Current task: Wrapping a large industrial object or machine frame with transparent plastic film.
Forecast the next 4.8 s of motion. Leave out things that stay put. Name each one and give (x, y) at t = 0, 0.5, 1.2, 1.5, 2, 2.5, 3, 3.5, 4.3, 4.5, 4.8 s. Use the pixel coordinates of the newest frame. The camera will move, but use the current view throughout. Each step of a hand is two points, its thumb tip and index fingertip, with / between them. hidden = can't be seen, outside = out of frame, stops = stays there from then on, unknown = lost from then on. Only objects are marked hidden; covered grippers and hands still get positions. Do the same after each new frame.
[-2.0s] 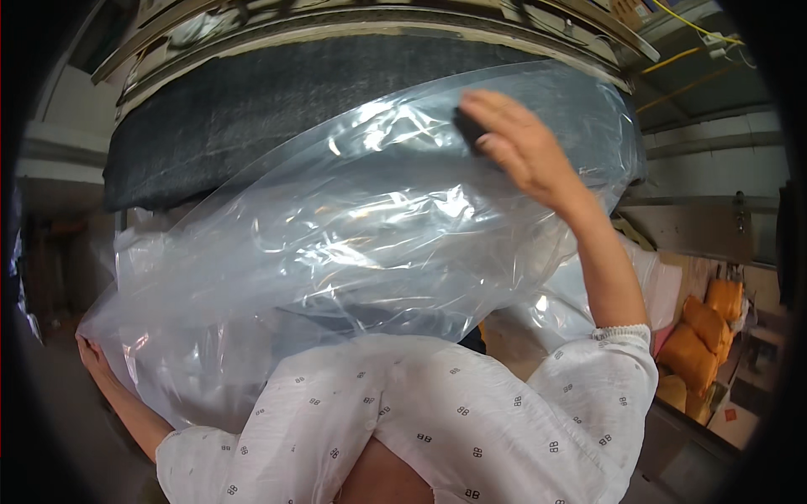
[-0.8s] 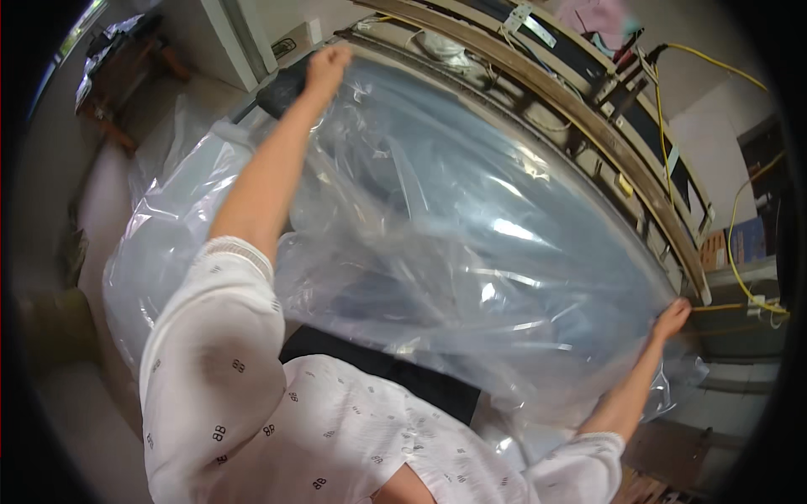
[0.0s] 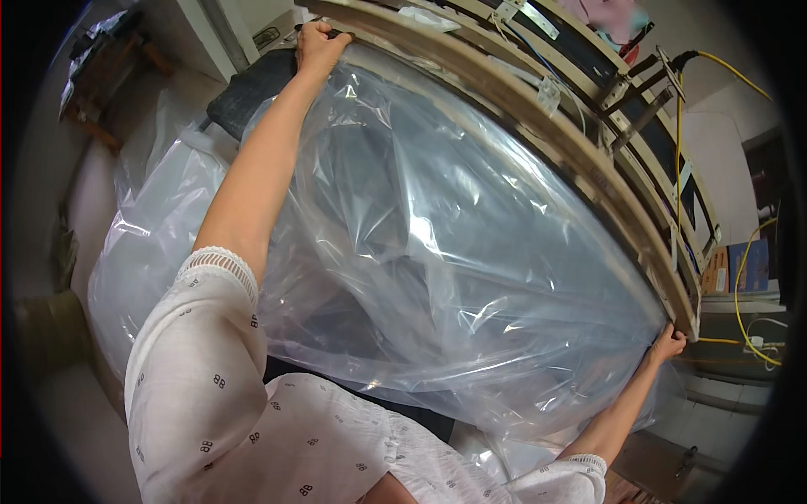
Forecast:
large transparent plastic sheet: (448, 252) (444, 252) (386, 247) (379, 258) (381, 267) (394, 284) (358, 425) (352, 399) (460, 314) (480, 325) (512, 350)
left hand: (348, 36)/(332, 31) (322, 31)/(318, 42) (206, 80)/(221, 81) (208, 104)/(219, 110) (177, 113)/(186, 110) (131, 109)/(140, 97) (268, 393)/(249, 410) (276, 396)/(277, 411) (148, 64)/(145, 56) (205, 34)/(203, 18) (437, 195)/(438, 179)
right hand: (675, 327)/(675, 336) (687, 334)/(679, 332) (648, 378)/(658, 375) (647, 376)/(656, 373) (650, 372)/(658, 369) (649, 370)/(659, 366) (358, 432)/(339, 424) (334, 414)/(325, 409) (612, 375)/(630, 367) (609, 378)/(631, 366) (638, 358)/(650, 355)

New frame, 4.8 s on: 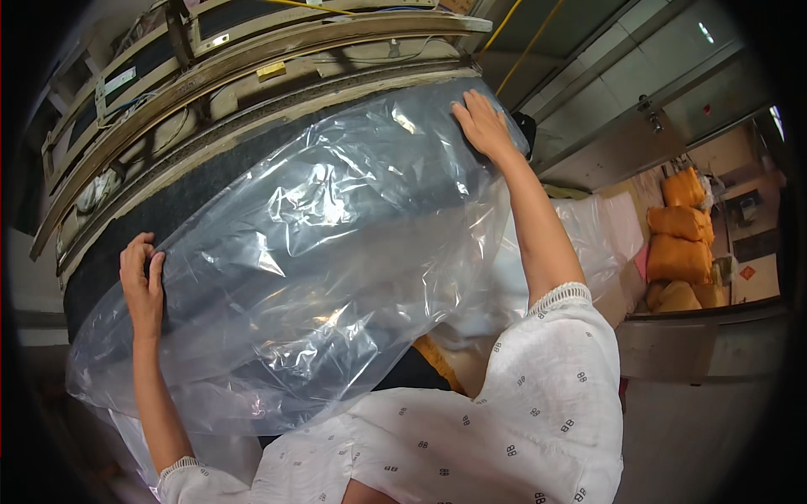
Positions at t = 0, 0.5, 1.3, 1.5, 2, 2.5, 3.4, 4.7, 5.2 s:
large transparent plastic sheet: (322, 252) (291, 304) (260, 269) (257, 251) (246, 244) (259, 241) (257, 305) (241, 342) (319, 279)
left hand: (157, 257)/(149, 249) (105, 420)/(101, 417) (76, 280)/(76, 277) (84, 240)/(85, 239) (85, 234)/(84, 246) (83, 245)/(84, 247) (227, 387)/(234, 364) unknown
right hand: (459, 111)/(474, 95) (397, 148)/(395, 127) (404, 70)/(407, 69) (411, 67)/(415, 68) (413, 64)/(432, 62) (408, 69)/(419, 81) (408, 101)/(411, 100) (469, 282)/(463, 278) (602, 45)/(608, 40)

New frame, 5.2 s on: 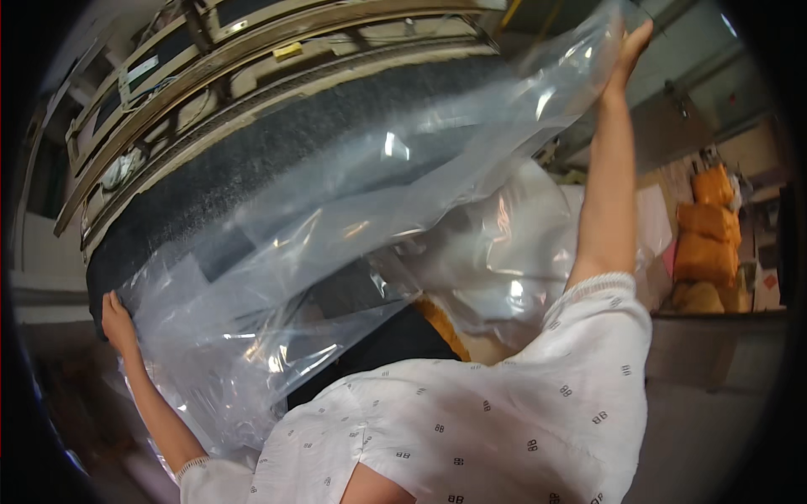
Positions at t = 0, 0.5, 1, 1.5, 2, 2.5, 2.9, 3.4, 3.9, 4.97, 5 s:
large transparent plastic sheet: (322, 246) (309, 206) (363, 189) (364, 184) (439, 205) (541, 250) (269, 336) (228, 329) (240, 305) (191, 306) (191, 306)
left hand: (111, 292)/(109, 294) (81, 298)/(80, 301) (191, 256)/(196, 226) (275, 125)/(277, 107) (541, 298)/(565, 228) (458, 299)/(452, 282) (37, 268)/(40, 260) (163, 410)/(153, 398) (193, 205)/(190, 202) (88, 281)/(84, 284) (87, 281)/(84, 284)
right hand: (608, 16)/(616, 13) (495, 63)/(508, 56) (535, 169)/(535, 181) (543, 265)/(542, 262) (580, 279)/(578, 272) (683, 239)/(687, 223) outside (214, 291)/(186, 266) (217, 287)/(187, 267) (216, 219)/(250, 245) (216, 221)/(249, 246)

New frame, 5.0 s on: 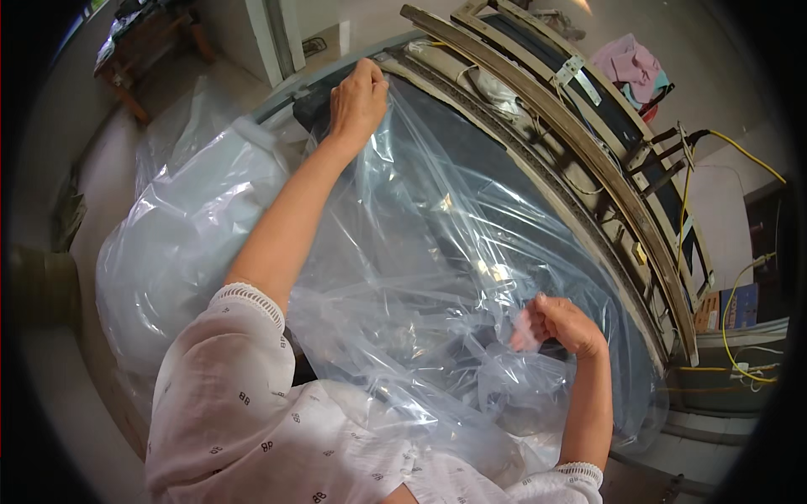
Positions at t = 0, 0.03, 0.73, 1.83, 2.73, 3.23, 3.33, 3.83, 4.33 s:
large transparent plastic sheet: (441, 277) (442, 278) (464, 334) (501, 368) (489, 373) (499, 313) (495, 304) (498, 286) (500, 282)
left hand: (385, 86)/(379, 80) (384, 85)/(378, 80) (352, 78)/(350, 73) (306, 63)/(304, 59) (176, 123)/(184, 115) (392, 51)/(388, 48) (419, 77)/(418, 76) (441, 79)/(434, 72) (400, 57)/(402, 62)
right hand: (543, 294)/(521, 324) (542, 295)/(521, 324) (490, 444)/(490, 449) (617, 414)/(637, 398) (617, 364)/(621, 361) (685, 359)/(687, 357) (662, 365)/(663, 365) (666, 356)/(666, 360) (673, 368)/(671, 366)

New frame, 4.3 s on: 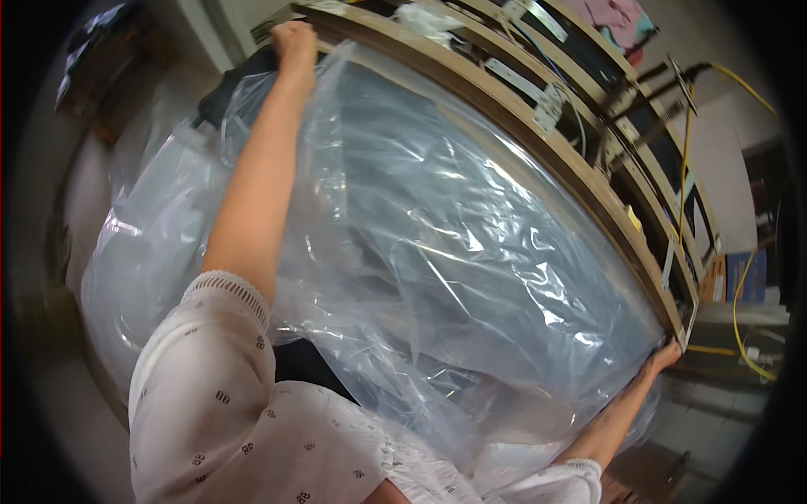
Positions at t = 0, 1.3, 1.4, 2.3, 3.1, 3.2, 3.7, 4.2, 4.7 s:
large transparent plastic sheet: (454, 258) (502, 362) (500, 365) (492, 385) (465, 297) (467, 295) (475, 294) (471, 289) (399, 236)
left hand: (306, 26)/(309, 30) (325, 145)/(320, 147) (305, 147)/(299, 150) (169, 277)/(174, 268) (353, 45)/(351, 45) (364, 40)/(360, 41) (351, 39)/(339, 44) (330, 32)/(329, 31) (567, 234)/(567, 220)
right hand: (676, 335)/(674, 332) (607, 365)/(625, 350) (605, 367)/(624, 350) (628, 316)/(641, 305) (653, 301)/(654, 301) (653, 301)/(654, 302) (661, 309)/(660, 317) (648, 307)/(642, 314) (639, 358)/(662, 336)

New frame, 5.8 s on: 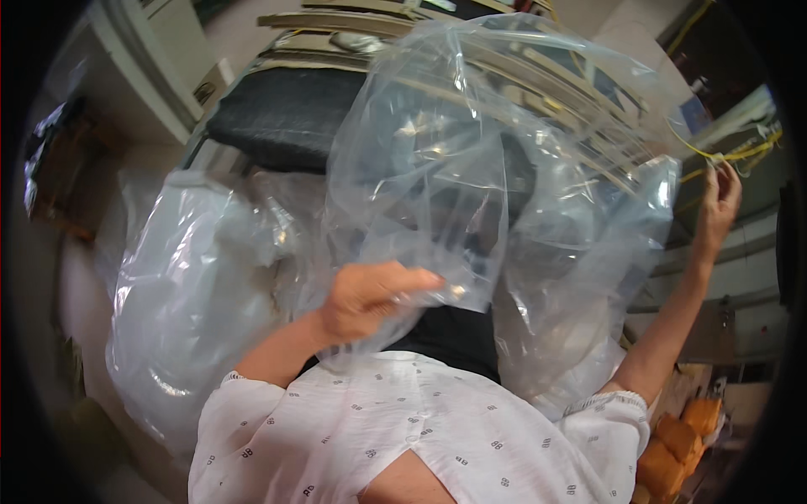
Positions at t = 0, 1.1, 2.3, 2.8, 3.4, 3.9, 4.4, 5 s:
large transparent plastic sheet: (467, 189) (543, 225) (420, 269) (484, 277) (501, 267) (442, 221) (410, 232) (392, 194)
left hand: (400, 293)/(422, 273) (509, 219)/(519, 193) (160, 88)/(154, 88) (234, 85)/(227, 88) (180, 118)/(175, 119) (225, 101)/(220, 109) (234, 79)/(232, 82) (252, 77)/(246, 80)
right hand: (699, 160)/(705, 149) (518, 255)/(517, 210) (536, 416)/(537, 412) (652, 413)/(655, 411) (637, 236)/(649, 227) (643, 224)/(650, 224) (556, 177)/(545, 170) (642, 290)/(605, 189)

